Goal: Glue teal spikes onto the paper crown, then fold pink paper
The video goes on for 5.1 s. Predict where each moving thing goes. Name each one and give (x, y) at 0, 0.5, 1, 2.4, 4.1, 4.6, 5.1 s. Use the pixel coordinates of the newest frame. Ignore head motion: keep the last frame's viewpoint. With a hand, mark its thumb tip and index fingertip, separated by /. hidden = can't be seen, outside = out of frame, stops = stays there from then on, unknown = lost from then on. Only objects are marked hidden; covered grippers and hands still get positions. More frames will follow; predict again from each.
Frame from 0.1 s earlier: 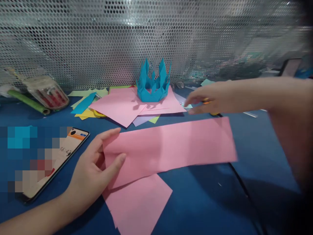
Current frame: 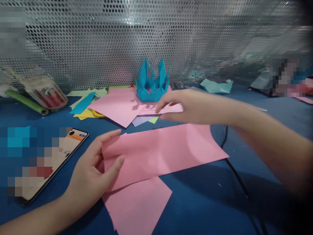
pink paper sheet: (164, 151) (170, 175) (176, 176) (159, 147) (169, 185) (197, 157) (155, 185)
left hand: (123, 153)/(118, 134) (116, 151)/(122, 151) (119, 147)/(120, 149) (115, 136)/(123, 135) (105, 166)/(112, 166) (116, 175)/(124, 149) (117, 163)/(116, 124)
right hand: (165, 117)/(161, 113) (151, 148)/(153, 150) (209, 151)/(213, 154) (147, 177)/(141, 176) unknown

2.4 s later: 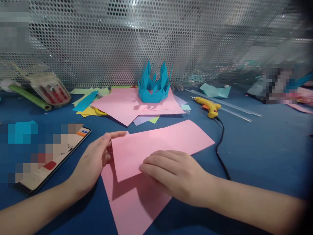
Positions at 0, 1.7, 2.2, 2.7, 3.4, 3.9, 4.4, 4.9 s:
pink paper sheet: (159, 145) (169, 173) (195, 152) (154, 180) (146, 184) (147, 185) (147, 184) (146, 180)
left hand: (118, 132)/(125, 133) (113, 155)/(118, 157) (121, 165)/(127, 144) (119, 157)/(120, 122) (129, 159)/(130, 140) stops

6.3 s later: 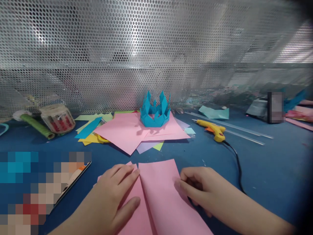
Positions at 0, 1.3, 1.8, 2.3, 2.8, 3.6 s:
pink paper sheet: (153, 202) (157, 193) (174, 185) (178, 185) (176, 187) (171, 187)
left hand: (141, 201)/(141, 172) (138, 135)/(125, 129) (164, 117)/(141, 128) (148, 118)/(147, 126) (147, 120)/(146, 128) (147, 127)/(146, 133)
right hand: (173, 184)/(186, 196) (192, 129)/(197, 141) (219, 117)/(241, 141) (205, 126)/(217, 140) (203, 127)/(221, 143) (195, 134)/(211, 147)

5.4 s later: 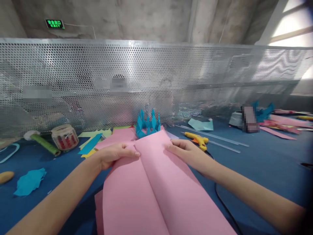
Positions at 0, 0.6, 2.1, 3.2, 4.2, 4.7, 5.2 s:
pink paper sheet: (153, 186) (152, 194) (162, 211) (170, 231) outside stops
right hand: (161, 147)/(168, 156) (156, 164)/(172, 171) (168, 182)/(186, 191) (168, 180)/(188, 193) (169, 188)/(190, 195) (171, 185)/(191, 192) (171, 184)/(192, 191)

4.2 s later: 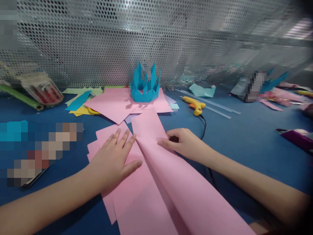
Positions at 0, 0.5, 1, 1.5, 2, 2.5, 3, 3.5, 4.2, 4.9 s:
pink paper sheet: (156, 173) (157, 174) (158, 173) (158, 168) (157, 168) (154, 161) (156, 162) (150, 153) (151, 154) (152, 155)
left hand: (141, 160)/(133, 136) (144, 173)/(139, 140) (145, 177)/(142, 145) (145, 172)/(139, 141) (150, 190)/(146, 147) (145, 175)/(143, 143) (150, 203)/(150, 152) (144, 182)/(141, 143) (147, 185)/(145, 144) (146, 187)/(151, 151)
right hand: (158, 142)/(175, 147) (160, 140)/(177, 145) (160, 139)/(178, 144) (158, 140)/(180, 145) (160, 139)/(182, 142) (161, 142)/(181, 144) (161, 140)/(183, 142) (160, 141)/(183, 141) (163, 140)/(185, 140) (162, 140)/(183, 142)

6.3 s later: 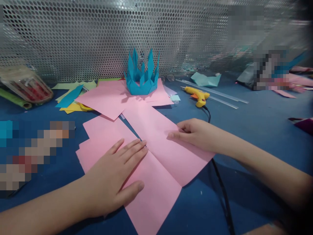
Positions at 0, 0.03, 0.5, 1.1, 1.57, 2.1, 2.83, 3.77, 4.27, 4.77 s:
pink paper sheet: (151, 151) (151, 151) (153, 154) (155, 154) (155, 152) (154, 152) (150, 150) (147, 148) (149, 148) (121, 153)
left hand: (141, 180)/(149, 152) (142, 180)/(150, 152) (146, 180)/(153, 154) (143, 178)/(156, 157) (152, 200)/(162, 164) (157, 208)/(165, 166) (150, 200)/(164, 165) outside/(173, 178) outside/(178, 183) outside/(177, 182)
right hand: (161, 135)/(187, 137) (161, 135)/(187, 137) (162, 138)/(187, 137) (168, 141)/(186, 146) unknown

